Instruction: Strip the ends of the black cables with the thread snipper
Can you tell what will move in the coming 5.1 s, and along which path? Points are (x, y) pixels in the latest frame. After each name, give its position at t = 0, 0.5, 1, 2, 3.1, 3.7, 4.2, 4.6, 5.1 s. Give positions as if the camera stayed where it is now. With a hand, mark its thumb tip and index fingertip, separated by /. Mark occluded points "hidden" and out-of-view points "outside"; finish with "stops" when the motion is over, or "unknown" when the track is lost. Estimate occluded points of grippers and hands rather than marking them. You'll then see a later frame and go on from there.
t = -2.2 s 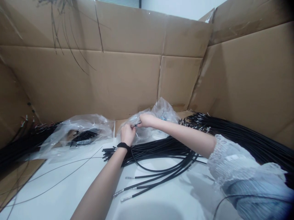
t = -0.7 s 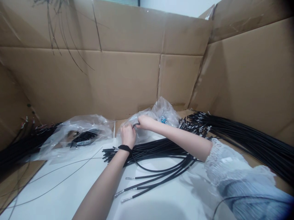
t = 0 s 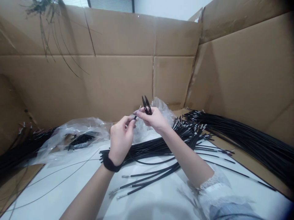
black thread snipper: (147, 106) (145, 111) (137, 116) (131, 124) (131, 128) (130, 128) (143, 110) (146, 108) (149, 107)
black cable: (147, 163) (145, 174) (148, 170) (144, 170) (144, 172) (144, 172) (144, 166) (146, 167) (141, 174)
left hand: (134, 121)/(136, 123) (134, 124)/(136, 129) (131, 126)/(131, 124) (126, 130)/(126, 131) (126, 131)/(126, 132) (128, 131)/(127, 133) (130, 120)/(129, 122) (132, 126)/(130, 127) (136, 125)/(132, 128)
right hand: (135, 112)/(136, 115) (134, 118)/(136, 120) (134, 120)/(136, 122) (130, 127)/(131, 129) (131, 130)/(135, 129) (131, 130)/(132, 130) (135, 114)/(137, 115) (134, 114)/(138, 115) (136, 114)/(137, 113)

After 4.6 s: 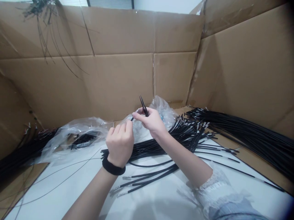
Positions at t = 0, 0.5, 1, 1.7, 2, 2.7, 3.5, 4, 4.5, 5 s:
black thread snipper: (144, 107) (147, 106) (146, 106) (149, 108) (145, 109) (144, 108) (148, 106) (155, 104) (152, 106) (155, 104)
black cable: (145, 166) (138, 174) (135, 177) (139, 164) (139, 167) (138, 172) (135, 176) (135, 189) (133, 186) (138, 191)
left hand: (131, 126)/(130, 126) (134, 124)/(131, 128) (134, 125)/(138, 132) (133, 127)/(133, 128) (131, 128)/(129, 128) (134, 128)/(133, 133) (137, 126)/(138, 138) (139, 127)/(139, 138) (138, 130)/(140, 144) (139, 128)/(140, 142)
right hand: (132, 113)/(137, 114) (133, 113)/(136, 112) (134, 113)/(131, 113) (134, 114)/(139, 116) (131, 116)/(135, 117) (133, 115)/(137, 116) (138, 111)/(135, 115) (138, 112)/(141, 114) (138, 113)/(135, 111) (140, 111)/(137, 113)

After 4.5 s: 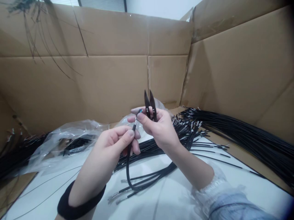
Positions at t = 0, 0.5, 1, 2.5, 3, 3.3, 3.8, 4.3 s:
black thread snipper: (151, 106) (153, 104) (151, 110) hidden (155, 102) (139, 112) (138, 118) (139, 115)
black cable: (134, 189) (140, 194) (138, 166) (134, 180) (134, 181) (135, 184) (133, 190) (133, 193)
left hand: (137, 131)/(140, 146) (138, 130)/(139, 143) (134, 128)/(134, 127) (135, 131)/(133, 134) (133, 129)/(132, 137) (132, 133)/(133, 136) (127, 128)/(127, 131) (127, 126)/(127, 124)

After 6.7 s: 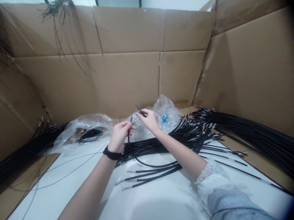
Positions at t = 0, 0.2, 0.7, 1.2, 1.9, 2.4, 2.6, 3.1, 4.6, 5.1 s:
black thread snipper: (142, 112) (143, 112) (134, 118) (133, 119) (148, 108) (146, 115) (149, 114) (148, 116) stops
black cable: (148, 166) (149, 164) (148, 167) (148, 168) (148, 164) (147, 165) (147, 169) (150, 163) (140, 176) (136, 177)
left hand: (134, 123)/(136, 124) (132, 124)/(132, 125) (130, 128)/(131, 128) (130, 129)/(130, 130) (131, 122)/(132, 123) (134, 120)/(137, 124) (136, 121)/(140, 127) (137, 121)/(142, 124) (130, 122)/(132, 117) (136, 117)/(136, 127)
right hand: (137, 112)/(138, 115) (137, 112)/(140, 118) (133, 121)/(137, 122) (133, 123)/(136, 122) (142, 104)/(145, 113) (142, 118)/(144, 119) (145, 117)/(146, 117) (144, 119)/(143, 119) (138, 121)/(138, 123) (142, 120)/(142, 124)

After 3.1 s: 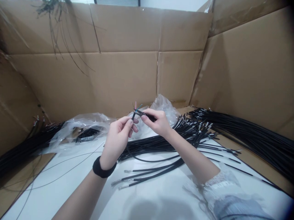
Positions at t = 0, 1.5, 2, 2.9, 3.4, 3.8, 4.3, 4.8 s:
black thread snipper: (145, 115) (142, 118) (143, 116) (151, 107) (155, 106) (164, 103) (162, 112) (150, 139)
black cable: (146, 161) (137, 174) (132, 175) (137, 183) (138, 188) (134, 192) (132, 180) (139, 165)
left hand: (134, 120)/(139, 123) (127, 121)/(129, 116) (133, 116)/(133, 126) (137, 120)/(139, 126) (145, 125)/(145, 136) (144, 125)/(146, 126) (121, 112)/(129, 112) (100, 102)/(100, 102)
right hand: (141, 118)/(140, 118) (135, 120)/(135, 122) (139, 119)/(140, 123) (138, 118)/(137, 117) (147, 115)/(144, 119) (159, 110)/(160, 112) (161, 114)/(164, 114) (147, 142)/(145, 149)

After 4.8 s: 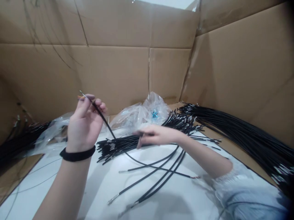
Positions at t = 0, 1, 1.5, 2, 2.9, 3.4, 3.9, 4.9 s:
black thread snipper: (142, 133) (197, 89) (111, 101) (122, 141) (136, 151) (136, 152) (134, 161) (131, 172)
black cable: (131, 157) (209, 92) (98, 103) outside outside outside outside outside
left hand: (89, 98)/(89, 99) (138, 155)/(141, 155) (93, 155)/(97, 162) (1, 198)/(3, 202) (15, 164)/(21, 160) (44, 154)/(43, 149) (23, 175)/(27, 174) (121, 160)/(123, 161)
right hand: (139, 136)/(138, 143) (185, 89)/(180, 90) (102, 104)/(101, 107) (118, 143)/(118, 149) (135, 152)/(134, 156) (135, 153)/(135, 159) (137, 164)/(134, 161) (138, 172)/(135, 171)

